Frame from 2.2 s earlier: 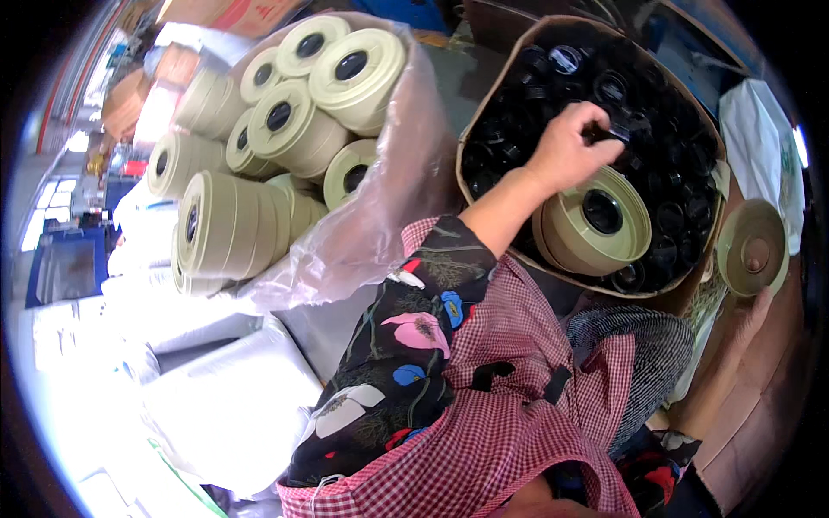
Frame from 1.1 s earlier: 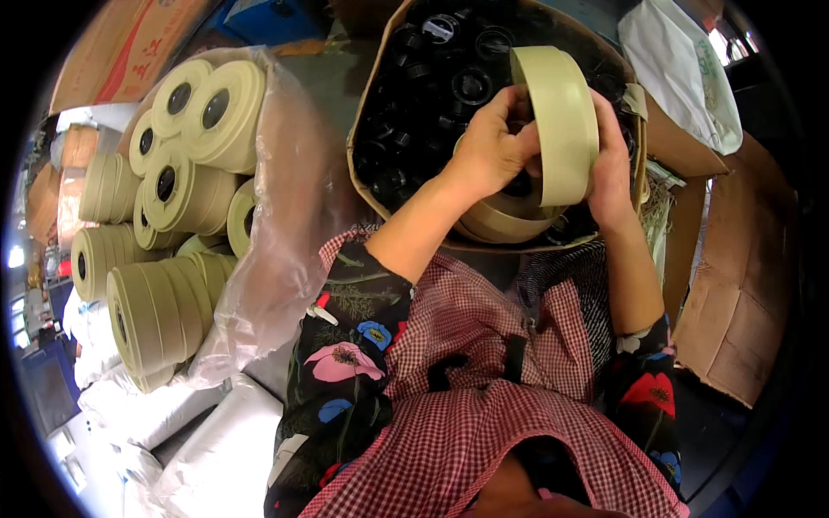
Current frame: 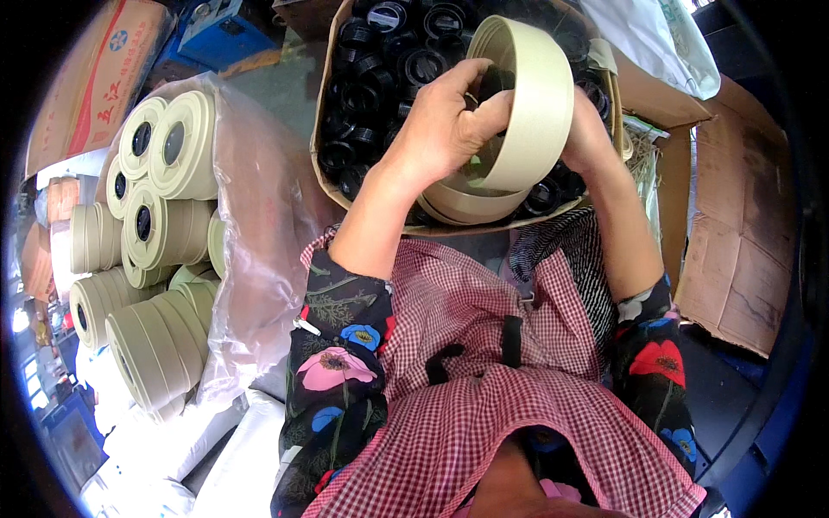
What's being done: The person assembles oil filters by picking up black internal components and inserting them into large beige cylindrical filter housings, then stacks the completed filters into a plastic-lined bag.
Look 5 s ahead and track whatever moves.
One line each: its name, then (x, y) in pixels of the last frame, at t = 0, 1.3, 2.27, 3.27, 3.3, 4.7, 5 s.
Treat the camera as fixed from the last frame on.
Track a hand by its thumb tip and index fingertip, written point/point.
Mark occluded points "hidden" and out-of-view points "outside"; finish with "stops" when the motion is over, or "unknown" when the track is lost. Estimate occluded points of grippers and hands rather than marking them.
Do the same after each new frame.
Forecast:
stack of beige filter housings: (469, 201) (469, 201) (469, 201) (469, 201) (469, 201) hidden (474, 155)
beige filter housing: (523, 104) (474, 140) (474, 140) (474, 140) (474, 140) hidden (479, 132)
black round insert: (492, 88) (474, 132) (474, 132) hidden hidden hidden hidden
beige filter housing: hidden hidden (557, 234) (577, 110) (561, 87) (586, 192) (475, 100)
black round insert: hidden hidden (521, 245) (550, 90) (546, 72) (577, 176) (475, 91)
left hand: (517, 96)/(491, 65) (358, 158)/(347, 148) (543, 285)/(522, 185) (568, 124)/(544, 37) (565, 99)/(535, 24) (559, 215)/(604, 147) (498, 118)/(467, 69)
right hand: (538, 77)/(514, 91) (595, 239)/(602, 248) (597, 323)/(576, 212) (569, 135)/(551, 145) (569, 131)/(551, 141) (557, 150)/(533, 158) (541, 139)/(532, 154)

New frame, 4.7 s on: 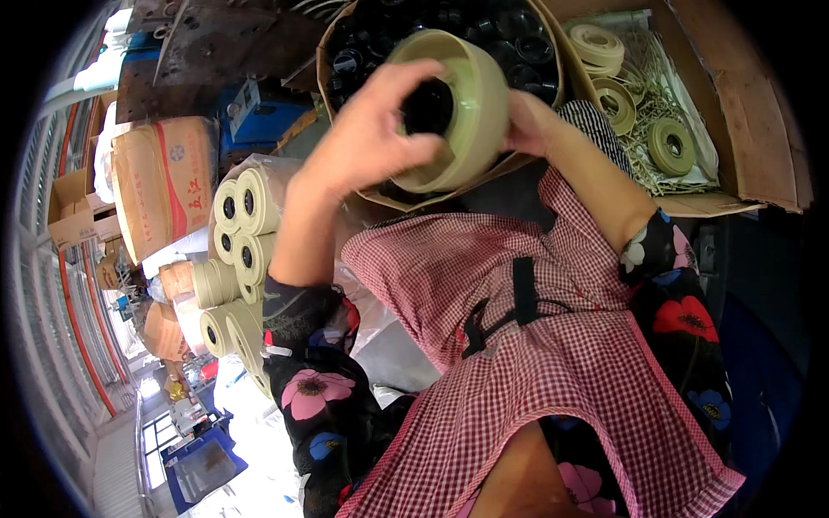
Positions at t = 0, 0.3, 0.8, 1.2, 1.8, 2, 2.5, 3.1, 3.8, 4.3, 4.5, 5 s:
stack of beige filter housings: hidden (431, 127) (405, 151) (406, 156) (397, 159) (397, 155) (401, 147) (401, 141) (404, 145) (312, 160) (228, 227) (248, 250)
beige filter housing: hidden (416, 111) (380, 151) (384, 161) (367, 179) (367, 176) (372, 166) (372, 162) hidden hidden hidden hidden
beige filter housing: (447, 110) (395, 94) (354, 148) (355, 164) (348, 190) (348, 188) (352, 178) (353, 172) hidden hidden hidden hidden
black round insert: (426, 106) (392, 89) (351, 150) (352, 167) hidden hidden hidden hidden hidden hidden hidden hidden
left hand: (432, 139)/(439, 72) (407, 97)/(386, 76) (391, 191)/(356, 147) (397, 203)/(355, 170) (369, 203)/(353, 188) (358, 198)/(352, 185) (356, 183)/(358, 173) (360, 175)/(360, 168) (364, 180)/(363, 172) (299, 241)/(305, 207) (246, 300)/(243, 263) (288, 280)/(287, 265)
right hand: (479, 88)/(467, 105) (486, 85)/(488, 101) (446, 118)/(456, 124) (443, 117)/(472, 112) (429, 135)/(443, 116) (427, 132)/(442, 109) (435, 124)/(455, 104) (440, 123)/(458, 99) (439, 136)/(457, 103) (326, 135)/(320, 84) (192, 247)/(161, 211) (220, 285)/(190, 276)

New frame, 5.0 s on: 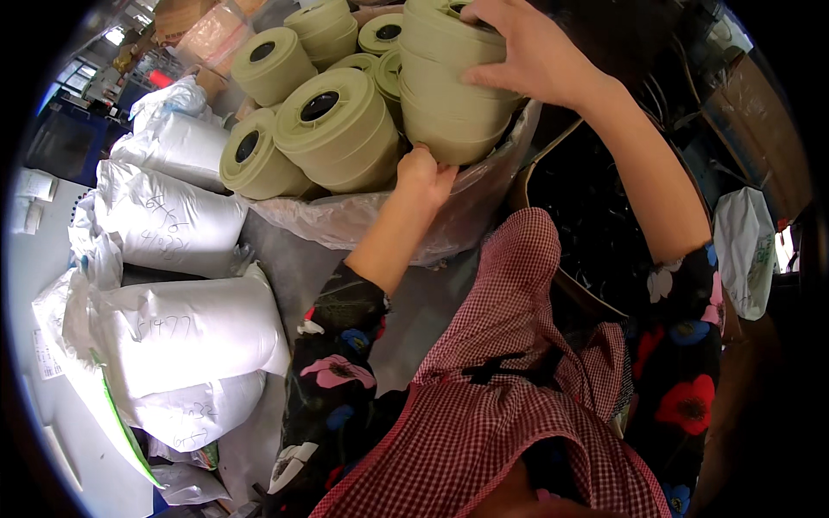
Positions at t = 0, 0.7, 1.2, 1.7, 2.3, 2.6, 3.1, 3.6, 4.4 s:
stack of beige filter housings: (456, 80) (451, 93) (436, 101) (423, 100) (429, 104) (436, 104) stops
beige filter housing: hidden hidden hidden hidden hidden (355, 89) (332, 95) (344, 122) (329, 139)
left hand: (422, 136)/(434, 129) (446, 158)/(433, 160) (444, 159)/(407, 139) (421, 158)/(399, 141) (437, 102)/(403, 76) (457, 113)/(420, 86) (328, 61)/(312, 61) (347, 132)/(342, 116) (344, 164)/(329, 135)
right hand: (481, 72)/(473, 20) (463, 103)/(444, 59) (465, 133)/(443, 104) (432, 143)/(419, 112) (463, 79)/(461, 63) (482, 86)/(474, 72) (477, 86)/(469, 71) (485, 89)/(479, 70) (497, 97)/(492, 79)

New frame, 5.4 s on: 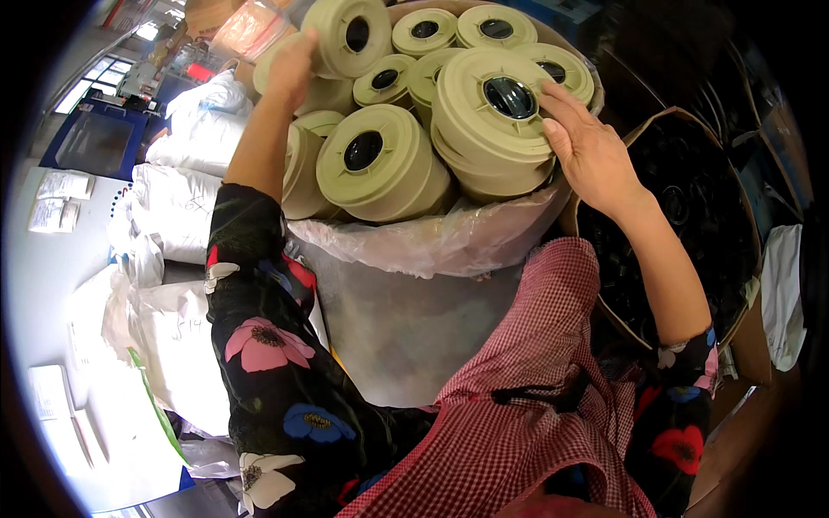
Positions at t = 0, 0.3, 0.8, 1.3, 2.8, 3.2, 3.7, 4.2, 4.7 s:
beige filter housing: (347, 35) (346, 78) (356, 130) (358, 143) stops
beige filter housing: hidden hidden hidden hidden hidden (668, 424) (668, 424) (638, 407) (631, 409)
left hand: (320, 35)/(323, 35) (289, 60)/(318, 62) (330, 110)/(322, 106) (326, 127)/(325, 120) (600, 250)/(597, 226) (600, 265)/(605, 245) (591, 265)/(593, 240) (599, 265)/(596, 250) (599, 272)/(592, 255)
right hand: (549, 124)/(545, 99) (556, 121)/(550, 100) (551, 117)/(547, 93) (483, 151)/(484, 93) (673, 329)/(675, 326) (669, 334)/(670, 330) (721, 357)/(722, 348) (648, 415)/(641, 420) (643, 417)/(635, 423)

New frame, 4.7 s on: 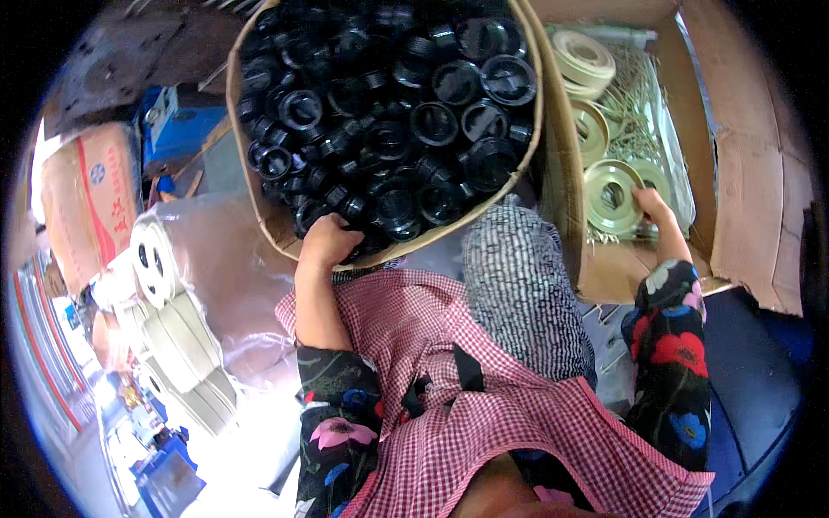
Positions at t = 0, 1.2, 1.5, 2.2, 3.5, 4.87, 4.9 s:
beige filter housing: (613, 197) (345, 118) (278, 113) (271, 137) (264, 214) (182, 314) (183, 319)
beige filter housing: (652, 180) (434, 40) (377, 7) (343, 49) (414, 12) stops
left hand: (358, 236)/(346, 229) (356, 194)/(348, 181) (350, 201)/(343, 187) (337, 198)/(330, 186) (282, 175)/(259, 177) (258, 178)/(274, 137) (253, 182)/(276, 139)
right hand: (632, 188)/(634, 201) (443, 79)/(434, 51) (384, 51)/(379, 17) (375, 62)/(323, 44) (331, 107)/(357, 92) (316, 232)/(256, 188) (317, 237)/(253, 198)

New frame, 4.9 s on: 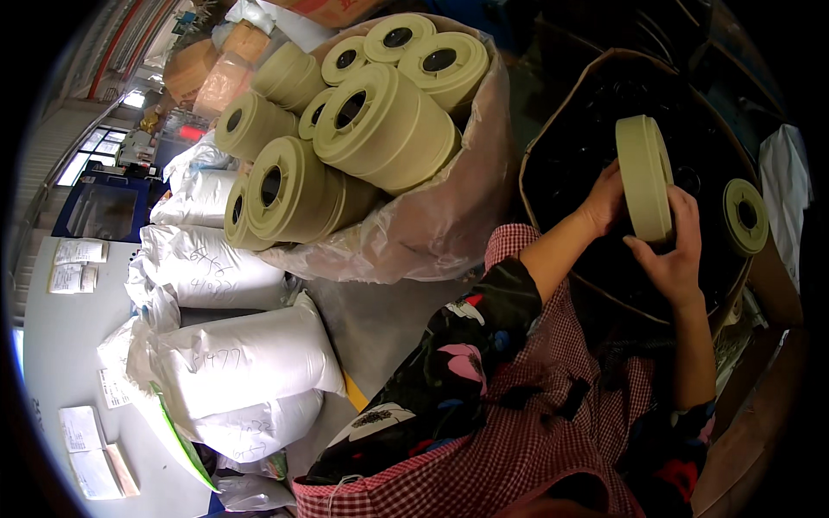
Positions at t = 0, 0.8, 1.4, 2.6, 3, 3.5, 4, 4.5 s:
beige filter housing: (644, 179) (668, 202) (681, 215) (586, 187) (606, 189) stops
beige filter housing: (744, 216) (744, 216) (744, 216) (744, 221) (734, 204) (661, 205) (656, 206) (631, 180)
black round insert: hidden hidden hidden hidden hidden (603, 187) (640, 192) (628, 172)
left hand: (642, 164)/(651, 160) (645, 183)/(647, 183) (635, 177)/(638, 180) (578, 185)/(570, 152) (597, 227)/(599, 216) (628, 200)/(624, 179) (622, 184)/(620, 169) (610, 168)/(607, 151)
right hand: (637, 238)/(665, 187) (680, 197)/(681, 216) (658, 197)/(662, 167) (730, 229)/(746, 223) (713, 188)/(731, 187) (663, 199)/(642, 192) (639, 244)/(656, 172) (672, 191)/(665, 210)

